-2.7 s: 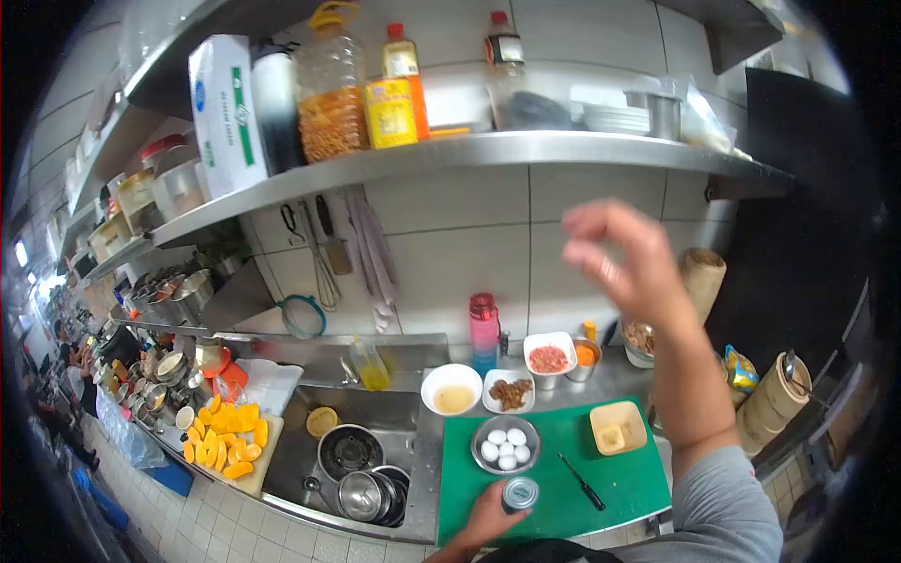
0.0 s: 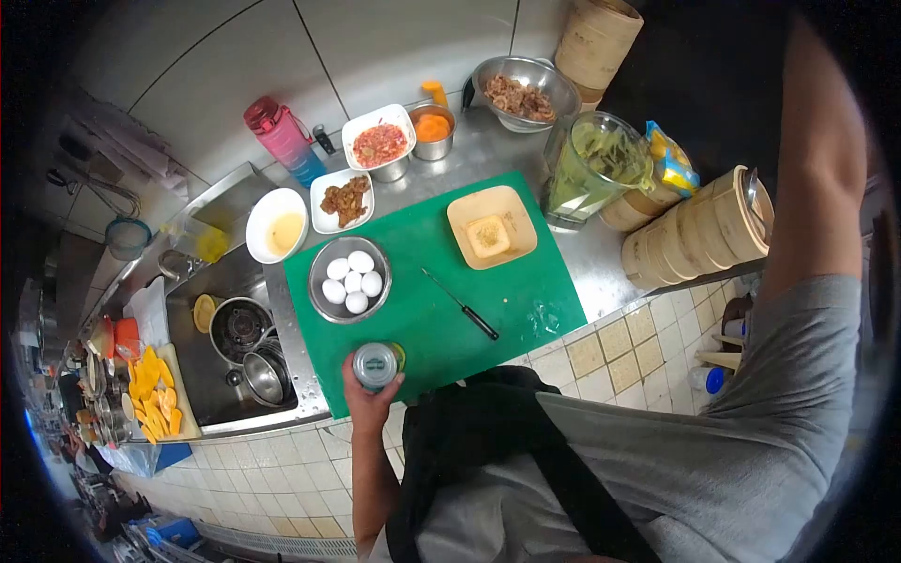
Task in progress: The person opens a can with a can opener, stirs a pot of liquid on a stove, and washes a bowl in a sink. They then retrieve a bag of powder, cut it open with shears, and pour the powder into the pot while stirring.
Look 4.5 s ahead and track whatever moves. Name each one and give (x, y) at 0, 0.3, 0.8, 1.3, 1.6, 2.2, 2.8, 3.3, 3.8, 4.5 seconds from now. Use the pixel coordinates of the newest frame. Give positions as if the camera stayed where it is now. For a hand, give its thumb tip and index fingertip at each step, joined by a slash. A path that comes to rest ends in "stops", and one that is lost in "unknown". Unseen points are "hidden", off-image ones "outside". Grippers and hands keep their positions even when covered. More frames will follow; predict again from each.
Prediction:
small tin can: (376, 365) (381, 350) (371, 357) (371, 357) (371, 357) (360, 372) (351, 389) (342, 404) stops
white-handled can opener: hidden (787, 103) (407, 361) (415, 349) (403, 324) (405, 334) (402, 325) (412, 320) (402, 349) (396, 351)
left hand: (401, 374)/(359, 348) (404, 365)/(362, 329) (419, 420)/(407, 395) (423, 380)/(400, 362) (417, 377)/(402, 372) (394, 365)/(377, 368) (396, 365)/(378, 372) (407, 362)/(403, 364) (397, 371)/(408, 382) (396, 375)/(401, 387)

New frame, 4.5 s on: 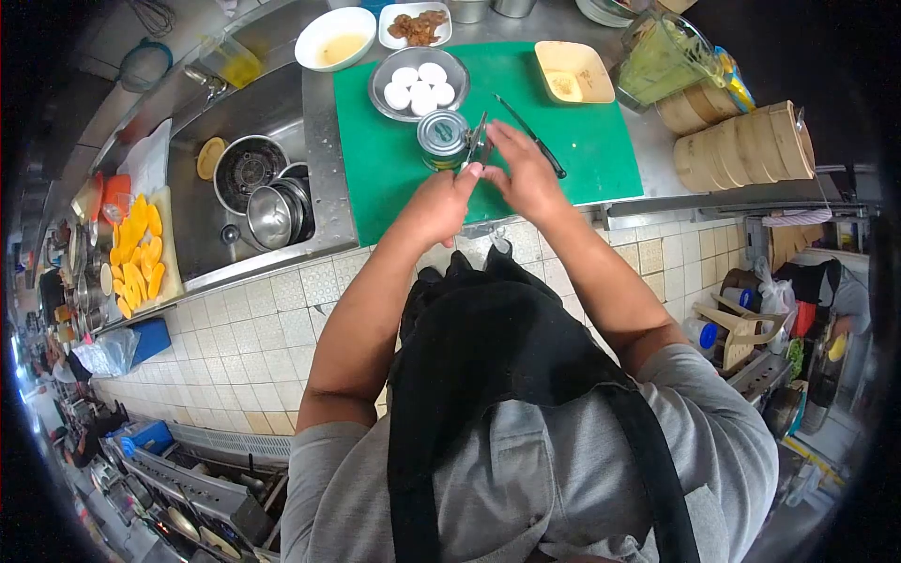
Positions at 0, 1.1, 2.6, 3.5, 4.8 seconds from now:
white-handled can opener: (477, 145) (476, 148) (481, 156) (475, 160) (533, 114)
right hand: (491, 156)/(496, 133) (486, 157)/(494, 147) (485, 151)/(483, 160) (487, 156)/(489, 160) (564, 155)/(555, 140)

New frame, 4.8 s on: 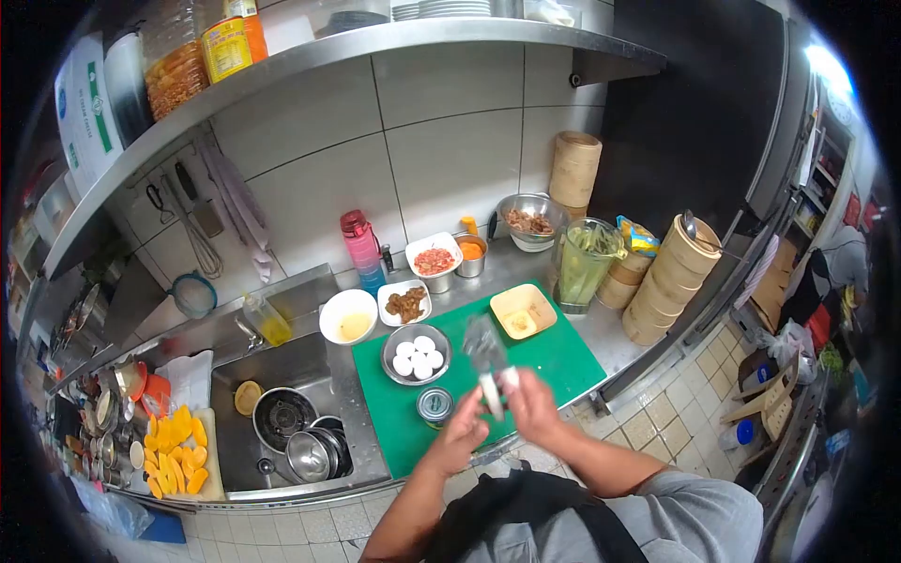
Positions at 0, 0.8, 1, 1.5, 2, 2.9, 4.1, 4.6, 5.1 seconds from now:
small tin can: (435, 407) (438, 405) (439, 406) (448, 401) (452, 397) (457, 389) (462, 405) (602, 334) (613, 319)
black-handled knife: (505, 372) (505, 372) (505, 372) (505, 372) (501, 396) (507, 413) (520, 372) (547, 375) hidden
left hand: (472, 428)/(483, 389) (463, 416)/(427, 386) (462, 412)/(430, 391) (468, 404)/(434, 389) (474, 402)/(438, 389) (479, 395)/(437, 383) (485, 417)/(447, 394) (617, 347)/(598, 327) (620, 356)/(607, 348)
right hand: (512, 385)/(506, 377) outside/(619, 1) (614, 17)/(615, 18) (513, 367)/(519, 355) (518, 401)/(515, 390) (519, 420)/(517, 410) (527, 388)/(528, 376) (662, 440)/(661, 434) (775, 482)/(775, 485)

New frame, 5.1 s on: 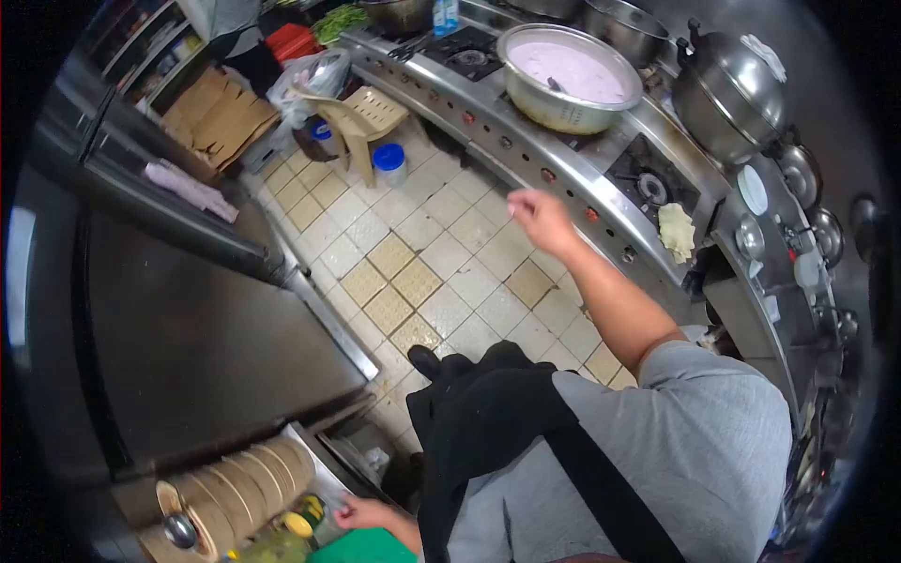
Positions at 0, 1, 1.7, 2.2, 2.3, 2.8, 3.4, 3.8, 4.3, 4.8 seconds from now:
long metal ladle: (558, 87) hidden (562, 59) (608, 81) (597, 76) (577, 74) (615, 80) (574, 76) (565, 51) (563, 57)
left hand: (339, 494)/(335, 507) (359, 306)/(349, 305) (338, 164)/(331, 163) (367, 184)/(359, 181) (364, 184)/(356, 184) (384, 163)/(378, 163) (370, 175)/(365, 176) (358, 189)/(352, 192) (367, 169)/(362, 171) (371, 177)/(365, 179)
right hand: (512, 209)/(514, 200) (576, 91)/(578, 101) (577, 83)/(580, 87) (611, 101)/(618, 107) (599, 90)/(606, 100) (599, 92)/(598, 85) (631, 97)/(633, 99) (585, 80)/(592, 86) (577, 68)/(580, 77) (581, 83)/(580, 75)

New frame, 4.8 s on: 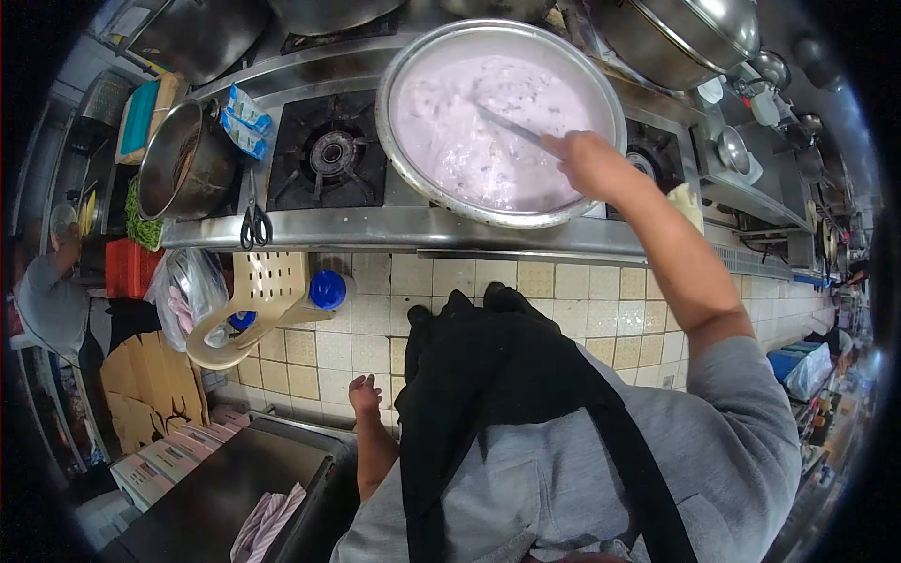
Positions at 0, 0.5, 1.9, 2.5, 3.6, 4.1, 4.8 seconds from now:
long metal ladle: (512, 127) (596, 96) (525, 130) (616, 154) (559, 138) (548, 169) (548, 169)
left hand: (372, 376)/(364, 376) (369, 380)/(363, 380) (371, 389)/(365, 389) (365, 377)/(361, 377) (374, 368)/(369, 362) (484, 309)/(476, 300) (731, 170)/(721, 166)
right hand: (568, 166)/(549, 140) (637, 139)/(635, 126) (603, 148)/(573, 123) (653, 171)/(653, 170) (591, 186)/(575, 153) (688, 349)/(690, 337) (743, 384)/(741, 385)

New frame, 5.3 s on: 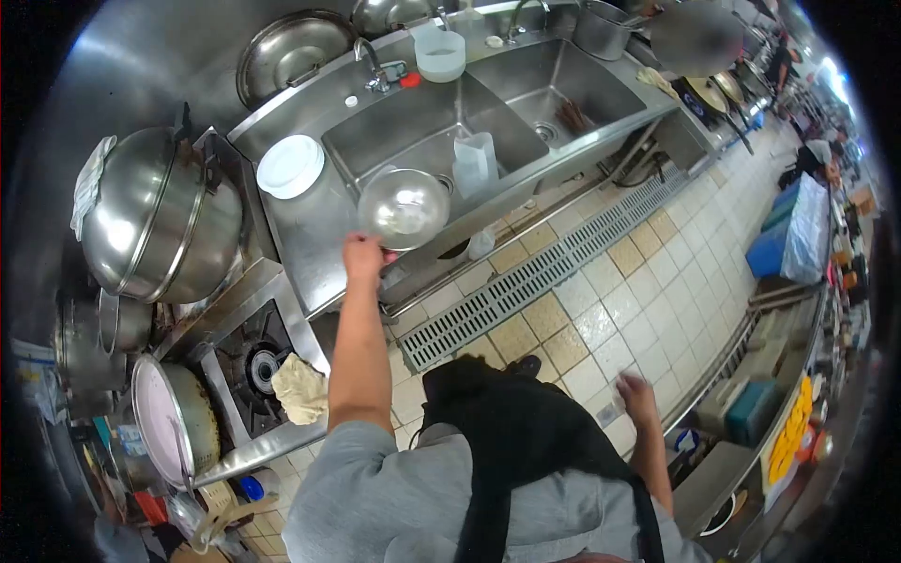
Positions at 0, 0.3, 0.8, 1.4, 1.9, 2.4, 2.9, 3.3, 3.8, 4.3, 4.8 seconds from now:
small steel bowl: (403, 210) (469, 171) (428, 109) (376, 131) (376, 123) (393, 106) (510, 78) (646, 90) (673, 92) (673, 92) hidden
left hand: (379, 234)/(373, 236) (433, 188)/(426, 189) (376, 89)/(367, 87) (395, 133)/(391, 139) (387, 131)/(382, 129) (358, 92)/(357, 102) (369, 89)/(369, 92) (370, 106)/(365, 91) (551, 115)/(536, 108) (723, 159)/(723, 154) (735, 218)/(734, 214)
right hand: (618, 383)/(619, 381) (508, 178)/(511, 177) (460, 114)/(465, 116) (404, 132)/(410, 131) (399, 128)/(405, 127) (422, 118)/(427, 116) (541, 102)/(546, 98) (652, 110)/(650, 111) (698, 149)/(696, 150) (761, 301)/(757, 304) (770, 361)/(768, 362)

